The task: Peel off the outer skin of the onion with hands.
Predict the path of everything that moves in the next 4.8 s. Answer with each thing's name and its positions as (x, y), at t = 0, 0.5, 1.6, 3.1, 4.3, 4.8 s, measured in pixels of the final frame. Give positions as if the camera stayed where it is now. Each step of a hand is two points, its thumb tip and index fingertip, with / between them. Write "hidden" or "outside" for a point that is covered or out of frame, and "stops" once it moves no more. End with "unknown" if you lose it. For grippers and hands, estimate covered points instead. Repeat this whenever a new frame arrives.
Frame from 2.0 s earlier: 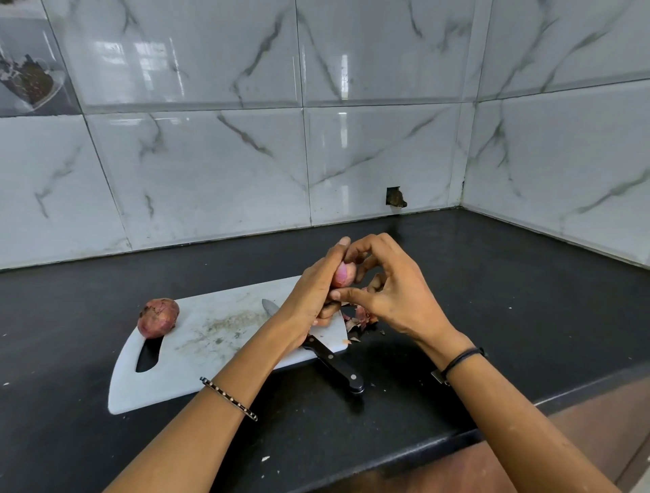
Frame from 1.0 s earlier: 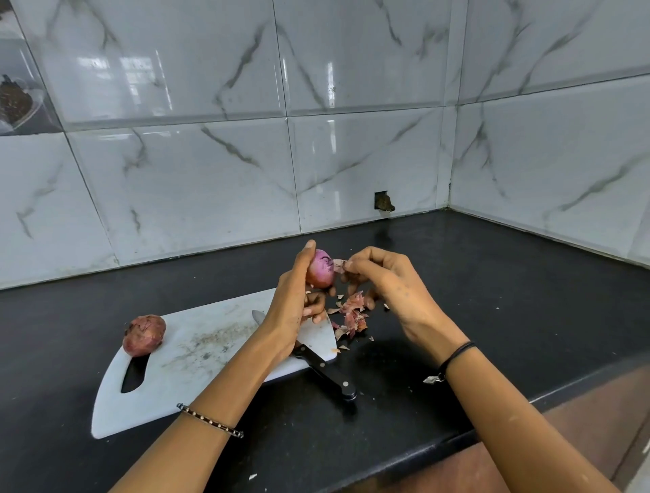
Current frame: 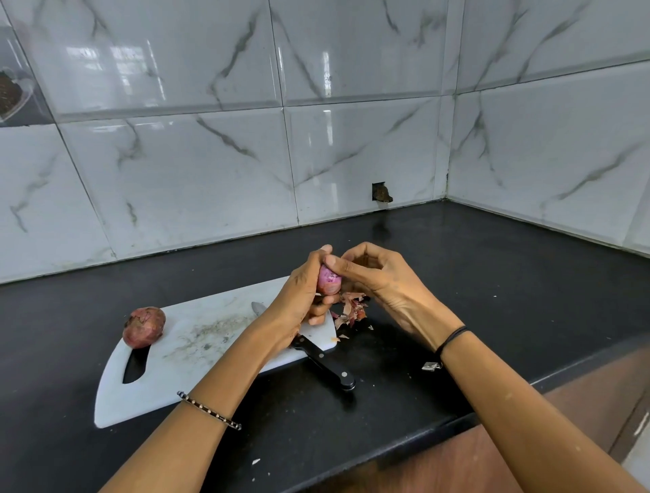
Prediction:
small red onion: (328, 280) (329, 271) (329, 269) (339, 276) (319, 264) (320, 265)
left hand: (327, 245)/(340, 277) (328, 242)/(338, 281) (321, 240)/(337, 265) (331, 244)/(337, 270) (318, 237)/(331, 269) (323, 237)/(325, 288)
right hand: (333, 267)/(342, 269) (319, 277)/(336, 263) (326, 269)/(336, 246) (337, 248)/(346, 237) (313, 275)/(326, 252) (307, 286)/(333, 269)

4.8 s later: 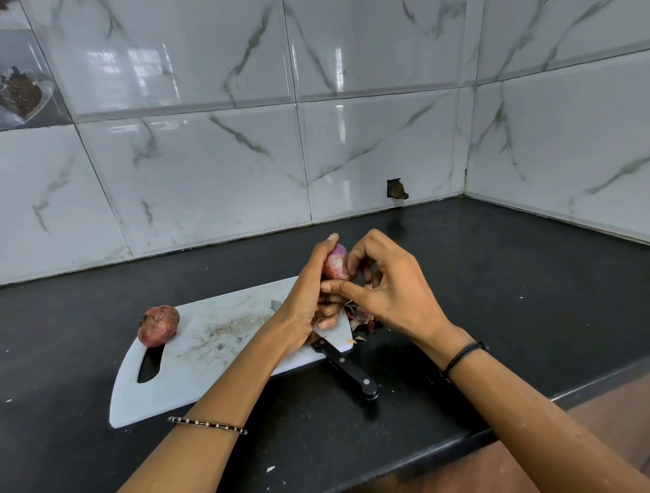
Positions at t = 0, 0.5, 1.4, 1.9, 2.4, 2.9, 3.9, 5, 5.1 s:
small red onion: (336, 264) (337, 263) (338, 266) (337, 267) (330, 265) (321, 259) (343, 261) stops
left hand: (338, 235)/(342, 288) (341, 237)/(341, 291) (340, 236)/(342, 266) (340, 240)/(339, 269) (331, 237)/(339, 268) (319, 232)/(327, 272) (333, 237)/(349, 280) stops
right hand: (323, 286)/(349, 268) (324, 287)/(346, 271) (324, 288)/(346, 253) (322, 291)/(352, 275) (331, 281)/(340, 254) (347, 274)/(339, 272) (332, 284)/(354, 271) (330, 285)/(353, 256) (329, 285)/(347, 254)

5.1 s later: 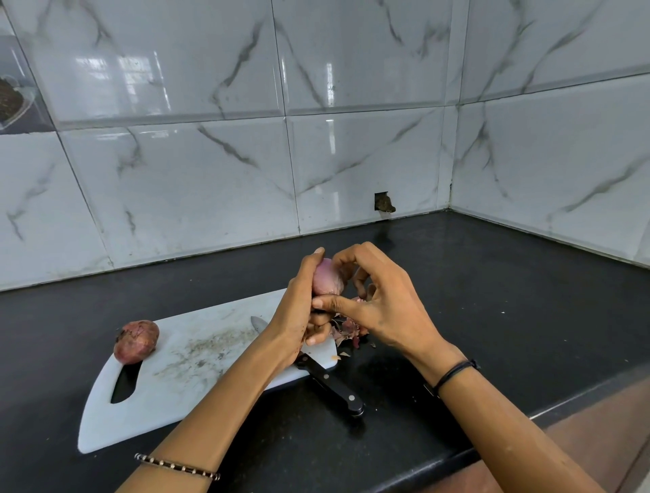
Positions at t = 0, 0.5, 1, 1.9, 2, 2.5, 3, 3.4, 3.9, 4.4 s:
left hand: (323, 250)/(333, 298) (323, 249)/(334, 294) (309, 249)/(332, 290) (330, 253)/(349, 266) (327, 253)/(346, 265) (313, 247)/(337, 271) (318, 248)/(339, 269) (314, 248)/(337, 271) (322, 249)/(342, 269) (323, 252)/(342, 271)
right hand: (313, 301)/(332, 269) (313, 300)/(330, 279) (322, 286)/(328, 268) (329, 282)/(335, 267) (331, 284)/(332, 272) (339, 273)/(340, 268) (337, 269)/(339, 264) (334, 274)/(338, 262) (336, 270)/(334, 264) (340, 271)/(335, 268)

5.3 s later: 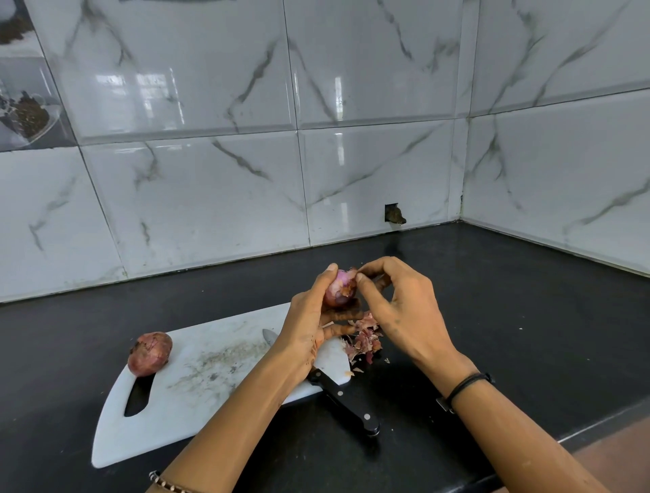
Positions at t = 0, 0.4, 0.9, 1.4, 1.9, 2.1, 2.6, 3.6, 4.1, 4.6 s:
small red onion: (340, 289) (335, 287) (338, 286) (331, 286) (333, 289) (332, 289) (335, 291) (333, 288) (328, 294) (325, 302)
left hand: (337, 266)/(358, 283) (334, 266)/(352, 286) (332, 264)/(354, 283) (327, 266)/(349, 283) (333, 268)/(354, 284) (332, 269)/(352, 285) (330, 270)/(351, 293) (329, 264)/(347, 287) (328, 266)/(341, 310) (323, 272)/(328, 318)
right hand: (362, 275)/(359, 275) (379, 274)/(382, 278) (356, 282)/(358, 285) (358, 283)/(361, 288) (345, 287)/(351, 288) (350, 285)/(353, 286) (357, 281)/(364, 285) (361, 279)/(357, 286) (346, 286)/(347, 282) (339, 295)/(336, 276)

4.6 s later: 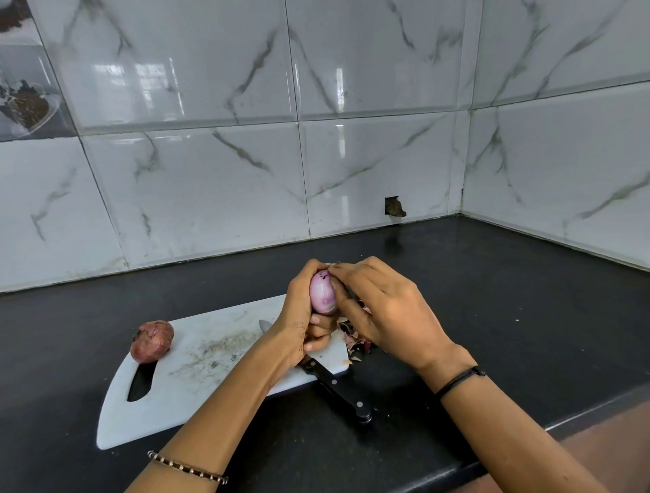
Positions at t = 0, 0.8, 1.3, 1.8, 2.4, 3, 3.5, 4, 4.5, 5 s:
small red onion: (324, 292) (327, 293) (319, 286) (330, 298) (320, 292) (326, 296) (339, 270) (338, 270) (339, 269) (332, 262)
left hand: (322, 263)/(327, 308) (325, 263)/(331, 312) (316, 259)/(321, 298) (333, 269)/(332, 308) (321, 267)/(322, 305) (323, 265)/(324, 310) (326, 260)/(347, 265) (326, 276)/(340, 248) (327, 274)/(340, 245) (340, 282)/(329, 243)
right hand: (338, 285)/(335, 266) (344, 282)/(339, 268) (336, 288)/(337, 282) (355, 280)/(362, 274) (336, 288)/(334, 278) (338, 292)/(347, 281) (336, 282)/(358, 266) (333, 295)/(353, 262) (335, 294)/(360, 275) (351, 272)/(351, 256)

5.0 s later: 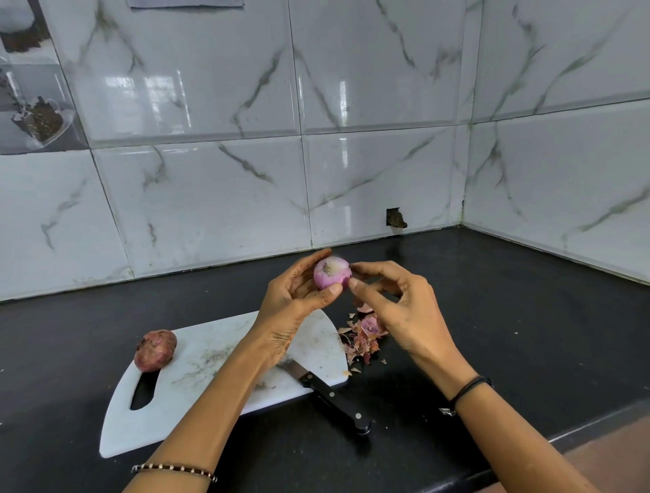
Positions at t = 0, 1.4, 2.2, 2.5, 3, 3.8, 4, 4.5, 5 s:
small red onion: (332, 273) (325, 280) (326, 277) (329, 281) (331, 283) (332, 291) (333, 292) (327, 292) (321, 285)
left hand: (340, 293)/(330, 255) (326, 273)/(331, 276) (321, 263)/(338, 277) (328, 267)/(346, 281) (329, 270)/(342, 281) (339, 282)/(348, 283) (339, 286)/(352, 286) (333, 283)/(339, 281) (319, 269)/(345, 282)
right hand: (351, 284)/(351, 268) (348, 286)/(345, 283) (345, 298)/(349, 290) (342, 292)/(357, 299) (350, 290)/(348, 286) (351, 284)/(347, 287) (354, 281)/(350, 287) (368, 273)/(360, 282) (373, 282)/(373, 302)

